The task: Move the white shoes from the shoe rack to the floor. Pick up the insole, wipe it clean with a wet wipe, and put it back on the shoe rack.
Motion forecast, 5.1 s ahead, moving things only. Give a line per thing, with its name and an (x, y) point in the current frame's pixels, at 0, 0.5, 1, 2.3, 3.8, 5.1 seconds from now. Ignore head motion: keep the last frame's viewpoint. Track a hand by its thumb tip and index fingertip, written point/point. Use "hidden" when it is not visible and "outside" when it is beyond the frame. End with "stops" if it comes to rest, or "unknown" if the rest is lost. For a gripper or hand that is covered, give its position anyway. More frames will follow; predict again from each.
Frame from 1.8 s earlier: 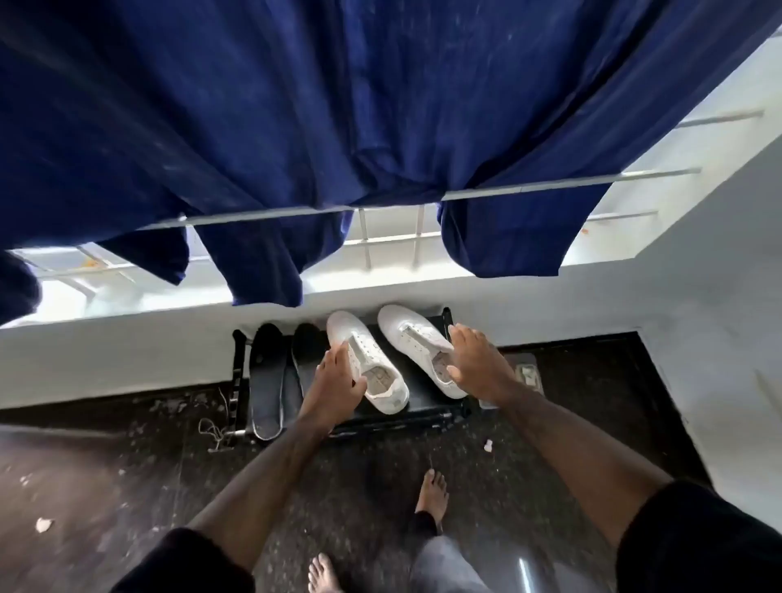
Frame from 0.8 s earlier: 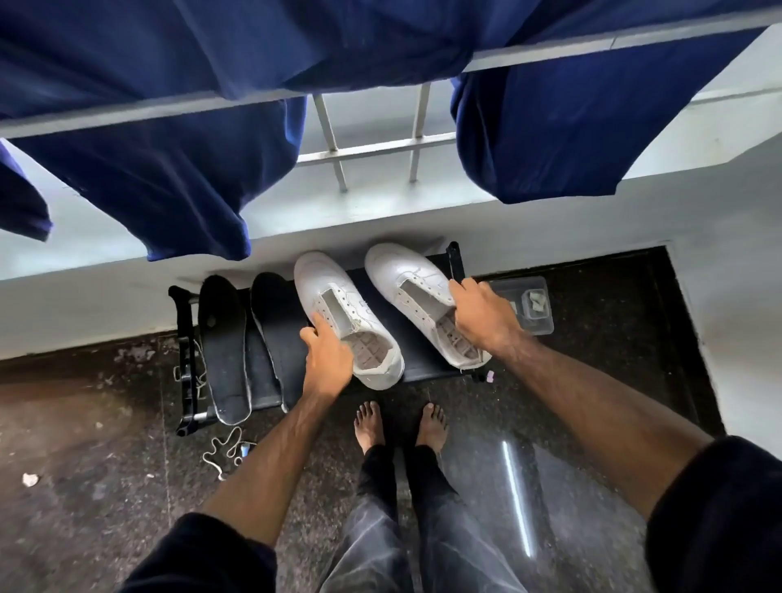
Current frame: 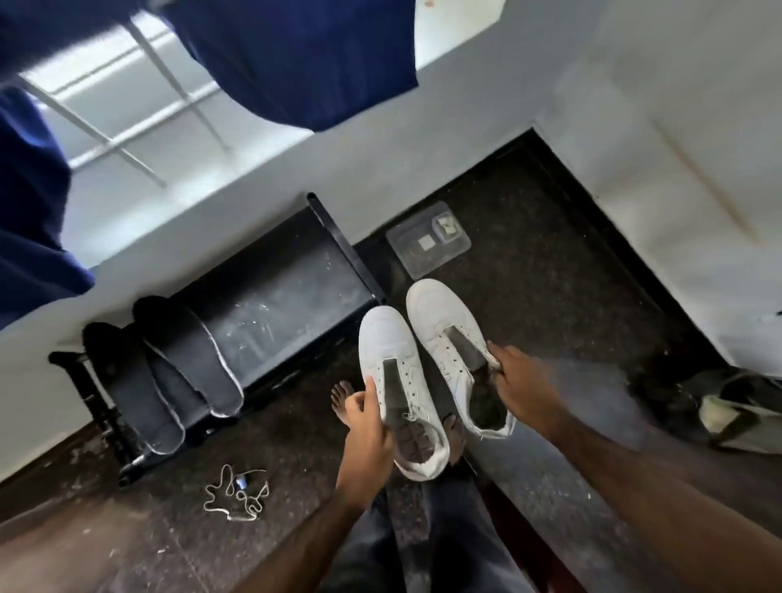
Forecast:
white sneaker: (402, 391) (416, 388) (395, 370) (387, 350) stops
white sneaker: (458, 356) (445, 377) (427, 355) (420, 345) stops
black insole with grey underside: (132, 388) (132, 388) (132, 388) (132, 388) (132, 388) (344, 353)
left hand: (397, 412)/(372, 367) (409, 409)/(394, 386) (387, 388)/(379, 366) (402, 392)/(390, 361) (137, 434)/(110, 420) (338, 347)/(334, 337)
right hand: (496, 370)/(489, 343) (471, 392)/(465, 377) (447, 365)/(441, 354) (426, 374)/(430, 338) (155, 412)/(155, 384) (382, 354)/(380, 351)

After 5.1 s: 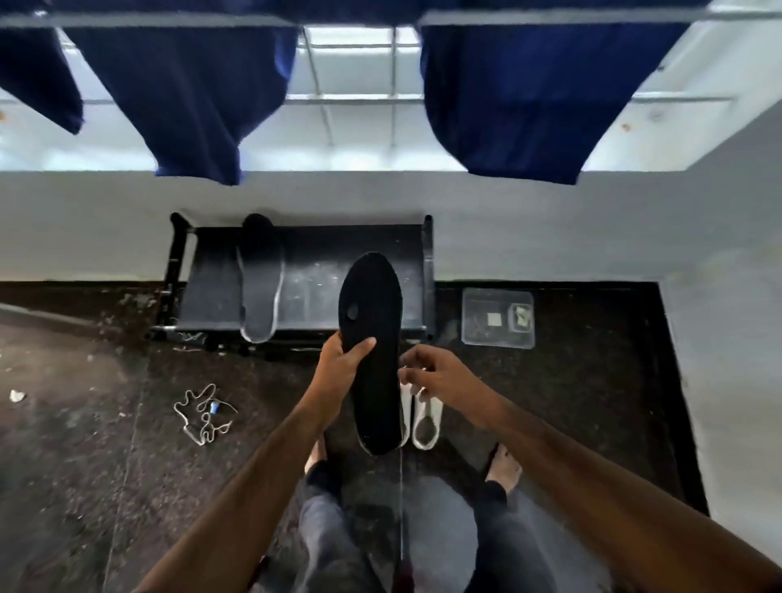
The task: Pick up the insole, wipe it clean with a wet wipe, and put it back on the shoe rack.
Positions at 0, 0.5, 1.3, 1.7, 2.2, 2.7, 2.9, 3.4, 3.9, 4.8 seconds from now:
black insole with grey underside: (373, 352) (519, 381) (473, 354) (487, 346) (511, 357) (611, 368) (645, 369) (472, 385) (317, 407) (286, 449)
white wet wipe: (522, 318) (522, 318) (521, 313) (519, 311) (545, 335) (650, 350) (681, 358) (501, 367) (360, 390) (275, 372)
left hand: (371, 343)/(374, 334) (510, 370)/(505, 355) (498, 421)/(488, 430) (482, 341)/(483, 331) (503, 351)/(502, 336) (590, 358)/(584, 303) (624, 354)/(634, 329) (492, 359)/(483, 368) (347, 381)/(340, 385) (285, 419)/(293, 374)
right hand: (402, 374)/(403, 371) (566, 350)/(559, 350) (526, 320)/(525, 314) (521, 316)/(525, 311) (545, 340)/(548, 340) (666, 361)/(661, 341) (700, 367)/(695, 341) (527, 382)/(529, 360) (355, 388)/(368, 396) (288, 389)/(276, 368)

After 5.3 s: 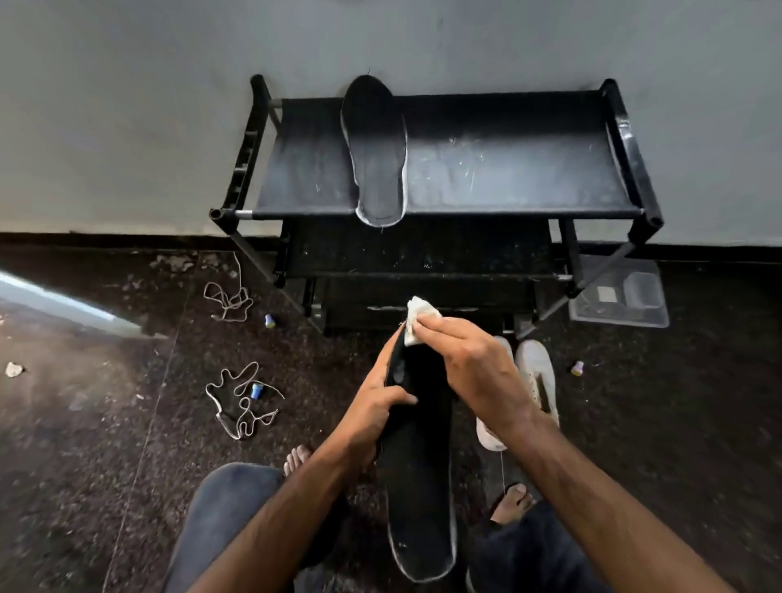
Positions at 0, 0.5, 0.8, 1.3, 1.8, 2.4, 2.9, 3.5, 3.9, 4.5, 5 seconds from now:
black insole with grey underside: (419, 446) (376, 477) (349, 463) (352, 459) (371, 462) (369, 443) (374, 439) (361, 433) (363, 424) (356, 400) (360, 385)
white wet wipe: (420, 318) (362, 389) (330, 377) (365, 338) (394, 357) (353, 409) (360, 379) (340, 413) (351, 395) (341, 425) (341, 421)
left hand: (415, 396)/(416, 327) (340, 374)/(405, 392) (305, 366)/(368, 374) (319, 361)/(374, 355) (360, 372)/(409, 377) (337, 363)/(399, 382) (332, 363)/(395, 373) (311, 351)/(387, 370) (332, 353)/(387, 373) (319, 350)/(378, 362) (321, 352)/(397, 378)
right hand: (438, 350)/(418, 324) (387, 428)/(357, 399) (356, 416)/(329, 390) (381, 376)/(362, 347) (420, 398)/(391, 366) (381, 434)/(352, 411) (385, 422)/(357, 385) (356, 449)/(339, 416) (352, 447)/(346, 396) (353, 462)/(341, 421) (349, 467)/(337, 420)

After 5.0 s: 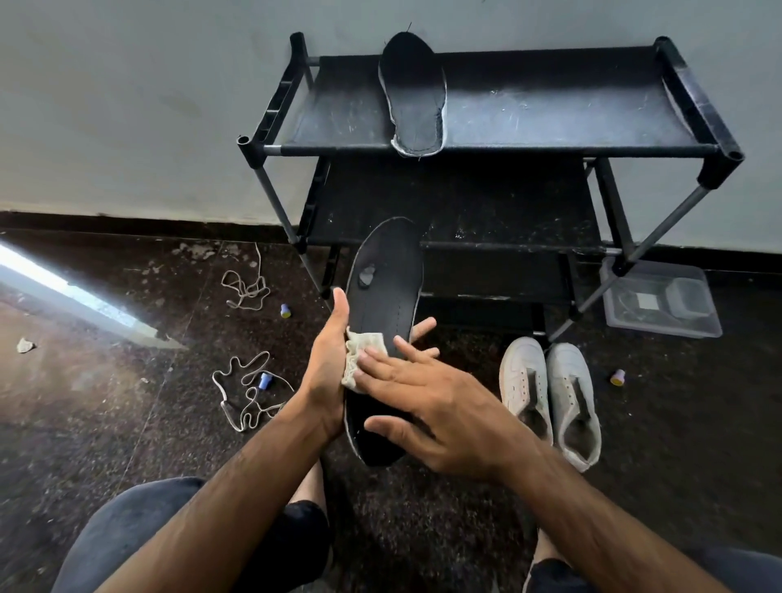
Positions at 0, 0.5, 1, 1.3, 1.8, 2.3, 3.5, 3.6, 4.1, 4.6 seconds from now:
black insole with grey underside: (385, 333) (376, 325) (380, 319) (395, 324) (371, 318) (391, 303) (368, 310) (383, 313) (374, 306) (407, 312)
white wet wipe: (363, 357) (358, 360) (367, 352) (393, 318) (365, 365) (385, 337) (382, 419) (413, 414) (475, 379) (405, 348)
left hand: (344, 288)/(427, 331) (343, 285)/(411, 310) (349, 297)/(408, 314) (359, 301)/(419, 317) (344, 291)/(405, 307) (356, 290)/(422, 315) (349, 305)/(370, 289) (362, 310)/(374, 289) (357, 309)/(367, 283) (385, 317)/(403, 307)
right hand: (371, 408)/(358, 360) (372, 411)/(356, 358) (378, 398)/(367, 348) (391, 387)/(392, 324) (376, 411)/(367, 368) (372, 402)/(377, 333) (426, 436)/(374, 419) (434, 408)/(399, 395) (499, 372)/(463, 368) (431, 374)/(399, 355)

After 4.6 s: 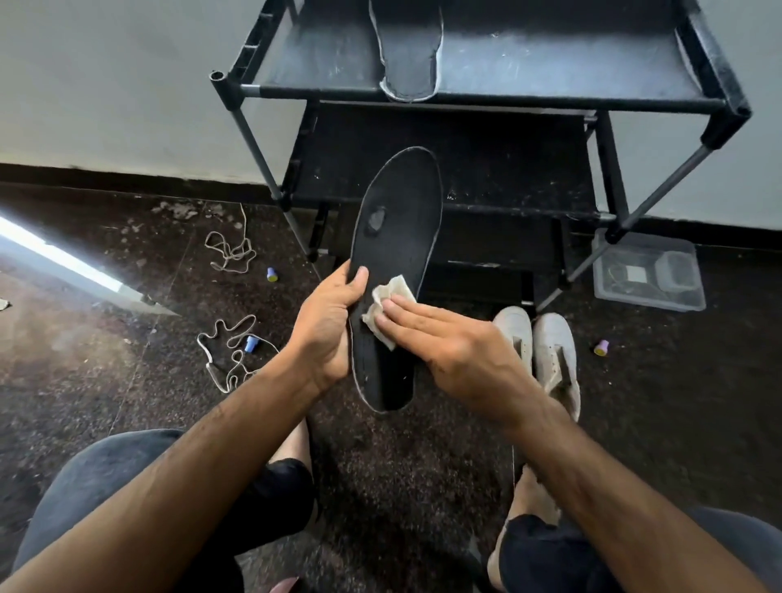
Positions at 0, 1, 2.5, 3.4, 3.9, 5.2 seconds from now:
black insole with grey underside: (392, 271) (408, 317) (425, 337) (414, 300) (388, 300) (428, 323)
white wet wipe: (389, 307) (413, 279) (505, 268) (390, 303) (373, 335) (450, 278)
left hand: (370, 275)/(388, 266) (402, 317)/(414, 272) (411, 343)/(429, 280) (376, 272)/(414, 286) (366, 281)/(375, 257) (416, 301)/(432, 266)
right hand: (414, 334)/(383, 314) (441, 306)/(408, 281) (545, 278)/(507, 257) (397, 332)/(374, 302) (393, 370)/(366, 351) (457, 287)/(448, 269)

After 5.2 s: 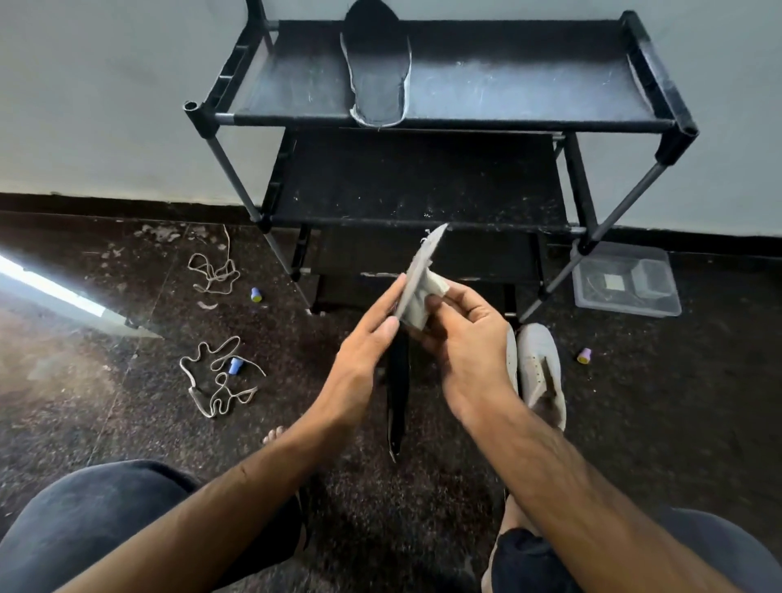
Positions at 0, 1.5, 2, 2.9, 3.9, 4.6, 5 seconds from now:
black insole with grey underside: (403, 340) (378, 389) (382, 402) (383, 391) (371, 378) (363, 371) (353, 352)
white wet wipe: (424, 295) (396, 274) (391, 281) (390, 287) (438, 281) (373, 299) (447, 338)
left hand: (391, 319)/(405, 284) (404, 357)/(395, 254) (405, 366)/(402, 289) (400, 360)/(394, 276) (385, 342)/(381, 300) (373, 338)/(373, 297) (359, 331)/(360, 295)
right hand: (432, 303)/(422, 286) (421, 305)/(398, 272) (403, 311)/(378, 281) (415, 312)/(390, 280) (477, 287)/(455, 252) (422, 310)/(399, 278) (465, 331)/(435, 314)

